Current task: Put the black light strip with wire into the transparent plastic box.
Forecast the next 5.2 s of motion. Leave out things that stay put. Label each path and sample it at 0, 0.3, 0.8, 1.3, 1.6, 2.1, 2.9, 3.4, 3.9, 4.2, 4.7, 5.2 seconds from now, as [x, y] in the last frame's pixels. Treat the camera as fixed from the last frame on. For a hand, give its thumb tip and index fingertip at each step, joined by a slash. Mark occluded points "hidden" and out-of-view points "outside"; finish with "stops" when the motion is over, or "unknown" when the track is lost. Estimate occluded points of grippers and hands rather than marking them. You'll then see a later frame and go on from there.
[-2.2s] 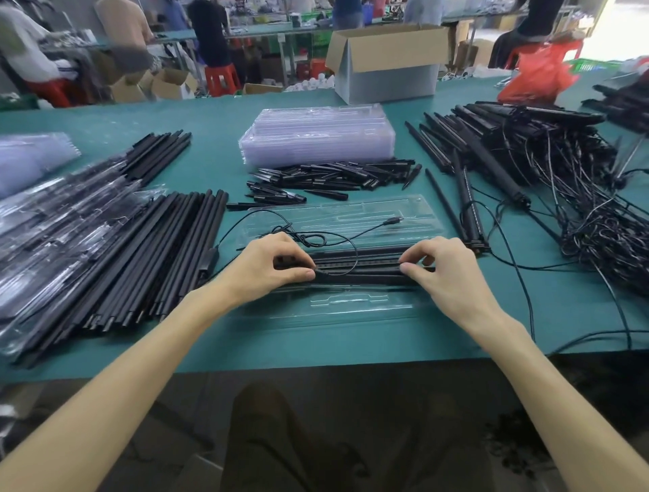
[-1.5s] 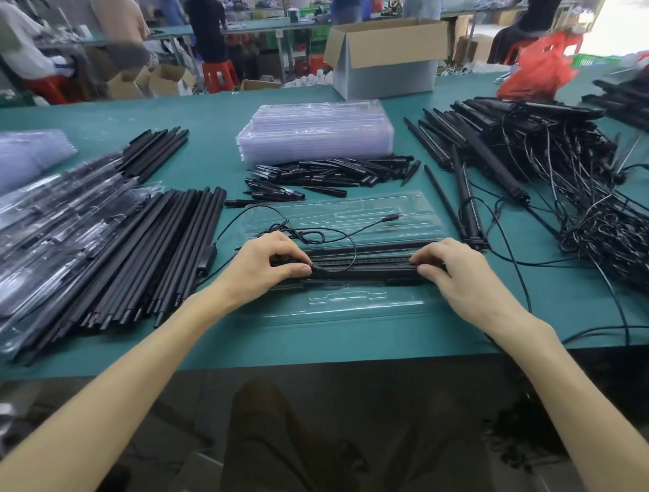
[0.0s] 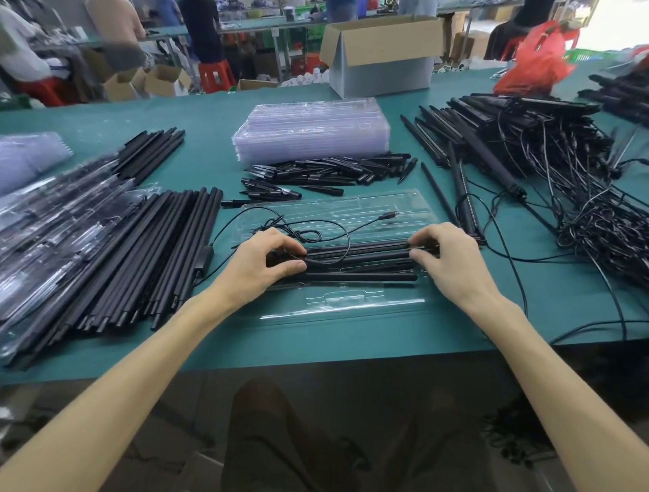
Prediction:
left hand: [304, 265]/[304, 253] [301, 263]/[306, 252] [296, 261]/[299, 252] [295, 261]/[296, 252] [295, 260]/[298, 251] [301, 261]/[297, 256] [350, 234]/[341, 218] [368, 260]/[384, 257] [316, 256]/[332, 246] [315, 255]/[336, 245] [330, 263]/[337, 244] [331, 264]/[334, 245]
right hand: [413, 249]/[412, 239] [406, 248]/[404, 236] [407, 244]/[400, 241] [392, 238]/[402, 249] [379, 263]/[399, 244] [374, 266]/[397, 244] [371, 264]/[397, 243] [372, 266]/[397, 243] [374, 264]/[398, 243] [366, 262]/[387, 232] [329, 213]/[331, 220] [307, 216]/[303, 209]

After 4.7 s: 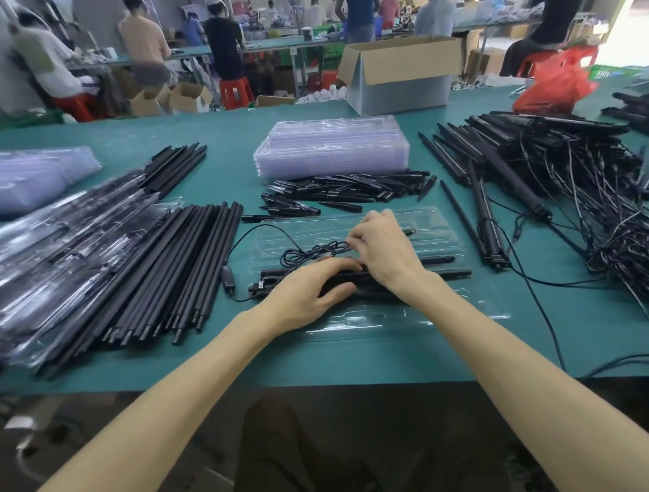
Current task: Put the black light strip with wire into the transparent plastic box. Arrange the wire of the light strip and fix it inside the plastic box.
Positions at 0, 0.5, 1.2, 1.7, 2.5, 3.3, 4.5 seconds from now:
left hand: [352, 284]/[359, 265] [352, 285]/[356, 266] [349, 286]/[352, 283] [353, 285]/[365, 261] [343, 280]/[352, 258] [332, 257]/[341, 256] [276, 250]/[285, 246]
right hand: [351, 234]/[352, 240] [330, 237]/[326, 229] [320, 259]/[322, 253] [455, 250]/[444, 241] [456, 261]/[452, 260] [447, 257]/[435, 257] [426, 267]/[427, 268]

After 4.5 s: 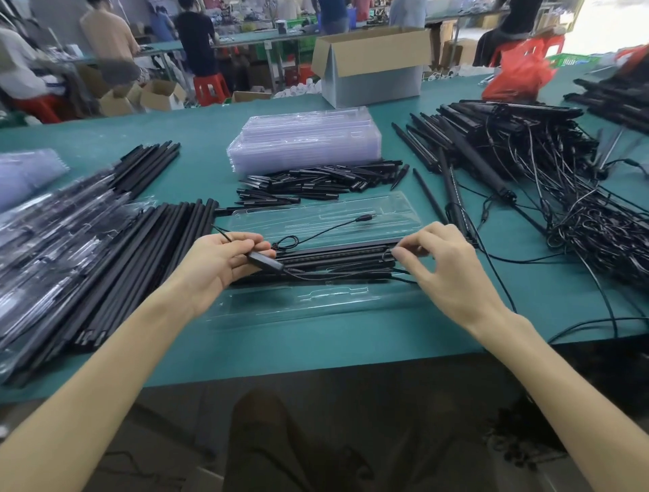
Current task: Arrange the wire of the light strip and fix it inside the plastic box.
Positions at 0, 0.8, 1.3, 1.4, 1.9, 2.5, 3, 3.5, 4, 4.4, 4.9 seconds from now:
left hand: [252, 244]/[260, 240] [301, 256]/[300, 253] [309, 246]/[297, 248] [314, 246]/[306, 249] [306, 259]/[312, 278] [314, 276]/[306, 277] [325, 299]/[324, 287] [326, 296]/[325, 286] [327, 293]/[324, 287] [325, 302]/[322, 289] [320, 299]/[322, 287]
right hand: [397, 252]/[399, 253] [385, 225]/[403, 241] [362, 235]/[370, 247] [347, 254]/[356, 240] [340, 282]/[340, 271] [344, 280]/[338, 277] [349, 273]/[342, 270] [344, 282]/[341, 277] [339, 283]/[340, 279] stops

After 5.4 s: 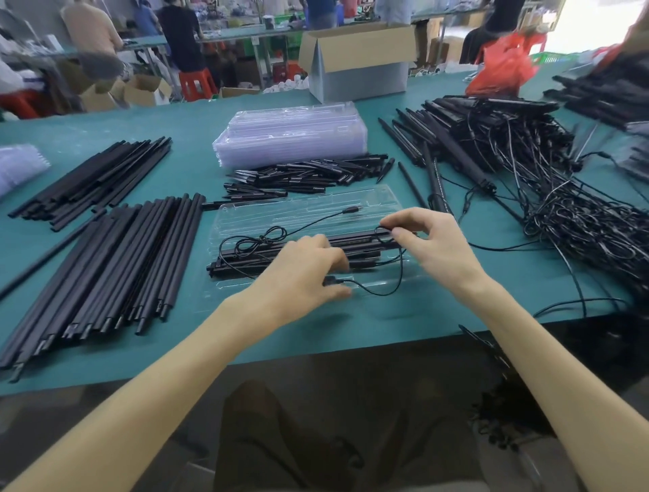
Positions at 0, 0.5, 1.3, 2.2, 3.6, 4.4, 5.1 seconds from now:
left hand: [353, 288]/[346, 268] [373, 257]/[360, 264] [369, 258]/[360, 267] [364, 255]/[366, 257] [372, 274]/[368, 276] [373, 282]/[370, 275] [371, 276]/[368, 271]
right hand: [395, 230]/[383, 224] [409, 233]/[402, 232] [379, 235]/[371, 233] [372, 245]/[368, 231] [389, 270]/[400, 271] [391, 286]/[401, 273] [392, 283]/[398, 261]

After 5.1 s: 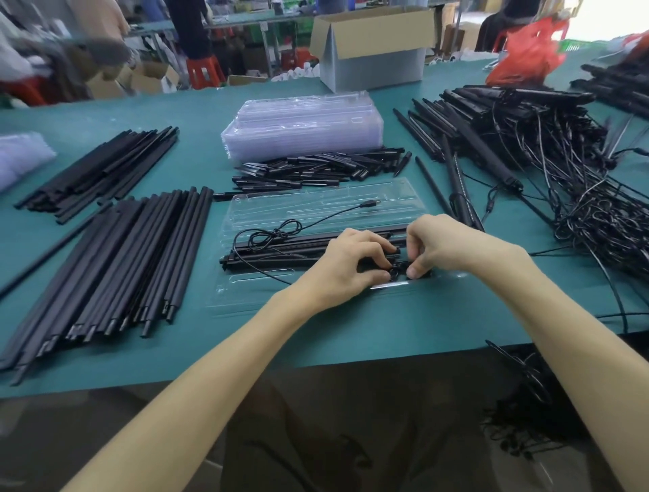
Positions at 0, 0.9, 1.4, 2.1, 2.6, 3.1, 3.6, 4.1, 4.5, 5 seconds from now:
left hand: [386, 276]/[383, 271] [285, 225]/[272, 224] [247, 193]/[237, 201] [193, 240]/[170, 222] [272, 284]/[259, 283] [232, 295]/[213, 295] [254, 310]/[238, 305] [295, 282]/[289, 278] [269, 286]/[273, 283] [377, 264]/[386, 241]
right hand: [408, 283]/[415, 261] [416, 274]/[416, 256] [416, 276]/[414, 257] [416, 279]/[412, 260] [420, 275]/[412, 260] [416, 277]/[413, 258] [419, 275]/[413, 258] [416, 275]/[411, 255] [419, 276]/[411, 258] [419, 271]/[411, 256]

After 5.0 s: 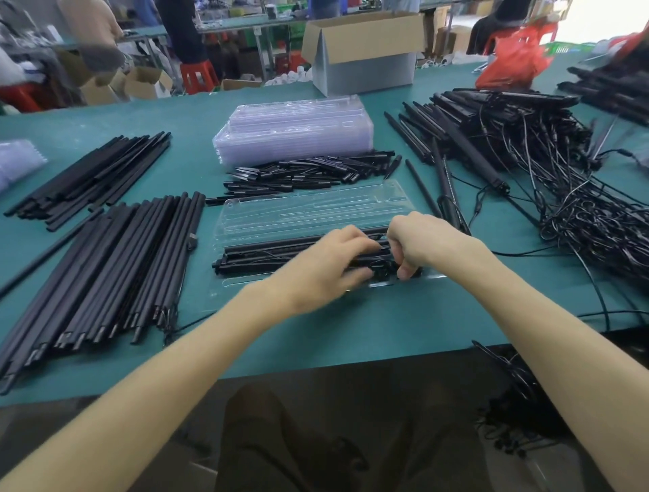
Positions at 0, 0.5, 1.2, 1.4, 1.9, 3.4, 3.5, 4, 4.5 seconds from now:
left hand: [368, 271]/[377, 247] [387, 284]/[391, 269] [373, 291]/[387, 268] [364, 290]/[382, 277] [283, 262]/[280, 243] [284, 198]/[274, 192] [284, 199]/[276, 194] [296, 193]/[285, 197] [288, 170]/[276, 162]
right hand: [410, 276]/[402, 261] [404, 285]/[403, 264] [403, 277]/[389, 275] [405, 286]/[382, 264] [411, 301]/[392, 280] [388, 293]/[389, 247] stops

